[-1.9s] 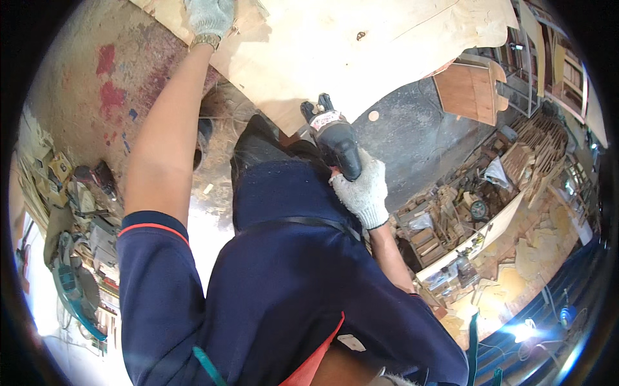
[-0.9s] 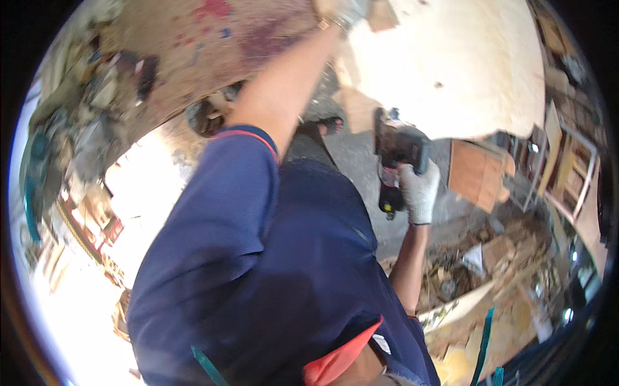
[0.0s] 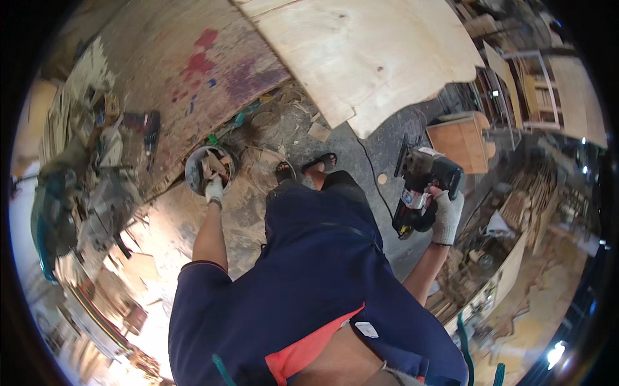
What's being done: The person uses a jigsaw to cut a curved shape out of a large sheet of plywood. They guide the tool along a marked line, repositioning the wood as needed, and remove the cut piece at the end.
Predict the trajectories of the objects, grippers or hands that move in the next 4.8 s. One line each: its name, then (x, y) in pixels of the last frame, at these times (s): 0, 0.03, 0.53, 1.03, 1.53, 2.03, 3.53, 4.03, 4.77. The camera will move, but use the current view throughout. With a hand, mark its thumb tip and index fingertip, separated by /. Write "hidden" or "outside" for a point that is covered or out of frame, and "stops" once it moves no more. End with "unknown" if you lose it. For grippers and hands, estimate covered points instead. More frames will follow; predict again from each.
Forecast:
black electric jigsaw: (424, 179) (428, 189) (399, 238) hidden hidden hidden hidden hidden (453, 157)
large plywood sheet: (368, 43) (368, 43) (368, 43) (368, 43) (368, 43) (368, 43) (418, 31) (430, 36) (400, 40)
left hand: (219, 175)/(221, 182) (232, 173)/(231, 180) (381, 141)/(379, 128) (365, 97)/(379, 74) (366, 98)/(380, 74) (368, 100)/(380, 75) (431, 80)/(421, 93) (428, 74)/(425, 74) (392, 125)/(392, 125)
right hand: (437, 187)/(437, 185) (438, 196)/(439, 195) (403, 239)/(397, 241) (385, 238)/(378, 242) (397, 232)/(391, 235) (405, 224)/(399, 228) (455, 142)/(454, 147) (458, 131)/(458, 136) (452, 155)/(452, 161)

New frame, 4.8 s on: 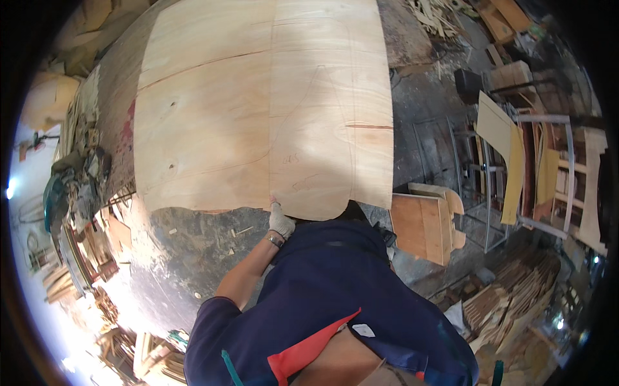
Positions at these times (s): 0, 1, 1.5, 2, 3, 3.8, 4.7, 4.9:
black electric jigsaw: (385, 236) (363, 245) (344, 234) (346, 229) (348, 225) (349, 221) (351, 215) (351, 215)
large plywood sheet: (266, 101) (277, 132) stops
left hand: (271, 195)/(286, 191) (300, 88)/(277, 69) (300, 67)/(286, 50) (301, 70)/(285, 50) unknown
right hand: (382, 234)/(382, 240) (357, 264)/(365, 258) (330, 252)/(340, 251) (332, 246)/(344, 244) (340, 245)/(345, 238) (342, 242)/(347, 236) (347, 237)/(352, 233) (346, 237)/(350, 233)

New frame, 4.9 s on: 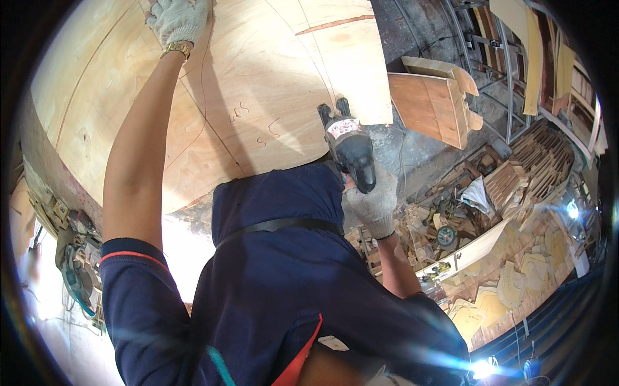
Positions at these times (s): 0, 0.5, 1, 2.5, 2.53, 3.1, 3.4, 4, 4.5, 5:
black electric jigsaw: (349, 147) (349, 144) (350, 139) (350, 128) (350, 128) (349, 123) (349, 120) (347, 116) (347, 112) (345, 106)
right hand: (351, 179)/(355, 171) (352, 177)/(355, 168) (352, 174)/(355, 166) (355, 164)/(359, 152) (354, 164)/(359, 151) (354, 158)/(358, 147) (355, 154)/(361, 142) (353, 151)/(358, 139) (353, 150)/(358, 138) (353, 146)/(357, 134)

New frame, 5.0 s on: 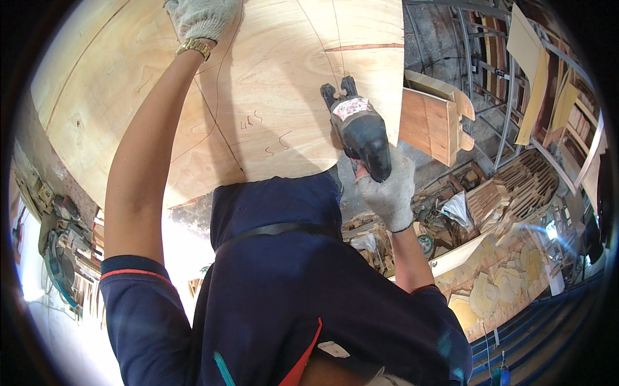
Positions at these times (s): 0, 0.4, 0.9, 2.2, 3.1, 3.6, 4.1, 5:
black electric jigsaw: (359, 128) (359, 126) (359, 122) (355, 110) (355, 102) (353, 99) (353, 95) (352, 88)
right hand: (361, 168)/(366, 156) (360, 164)/(366, 150) (360, 159)/(365, 145) (358, 152)/(363, 132) (356, 143)/(360, 125) (357, 141)/(360, 123) (362, 136)/(368, 117) (355, 128)/(364, 114)

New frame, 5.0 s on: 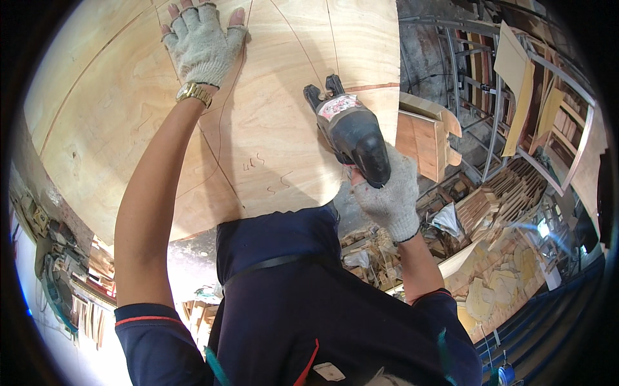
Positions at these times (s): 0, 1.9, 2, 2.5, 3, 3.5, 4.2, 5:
black electric jigsaw: (350, 130) (354, 117) (353, 116) (353, 111) (350, 107) (343, 100) (338, 99) (340, 107)
large plywood sheet: (219, 97) (219, 97) (219, 97) (219, 97) (219, 97) (219, 97) (219, 97) (173, 129)
right hand: (354, 170)/(361, 155) (358, 163)/(366, 136) (357, 162)/(365, 135) (355, 160)/(364, 129) (351, 153)/(358, 128) (357, 121)/(363, 117) (329, 76)/(339, 83) (332, 88)/(340, 94)

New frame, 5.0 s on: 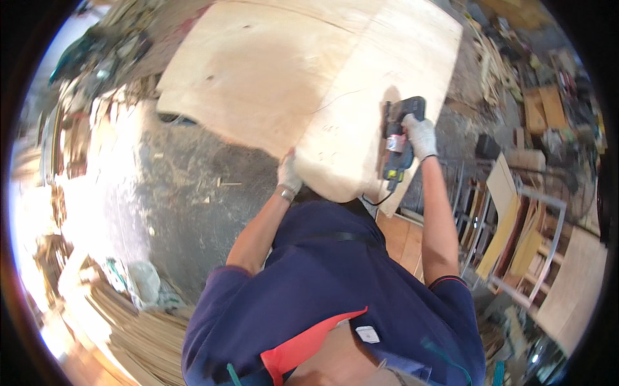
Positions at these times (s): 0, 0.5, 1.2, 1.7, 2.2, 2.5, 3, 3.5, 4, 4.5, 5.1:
black electric jigsaw: (401, 133) (378, 170) (380, 170) (380, 168) (381, 166) (382, 164) (382, 161) (384, 157) (386, 152) stops
large plywood sheet: (309, 82) (315, 108) (341, 99) stops
left hand: (291, 149)/(299, 147) (253, 188)/(256, 195) (344, 44)/(340, 25) unknown
right hand: (405, 117)/(404, 129) (375, 181)/(379, 180) (372, 188)/(381, 181) (374, 187)/(383, 179) (374, 184)/(383, 176) (375, 182)/(384, 174) (376, 180)/(384, 171) (378, 174)/(386, 167) (380, 170)/(387, 161) stops

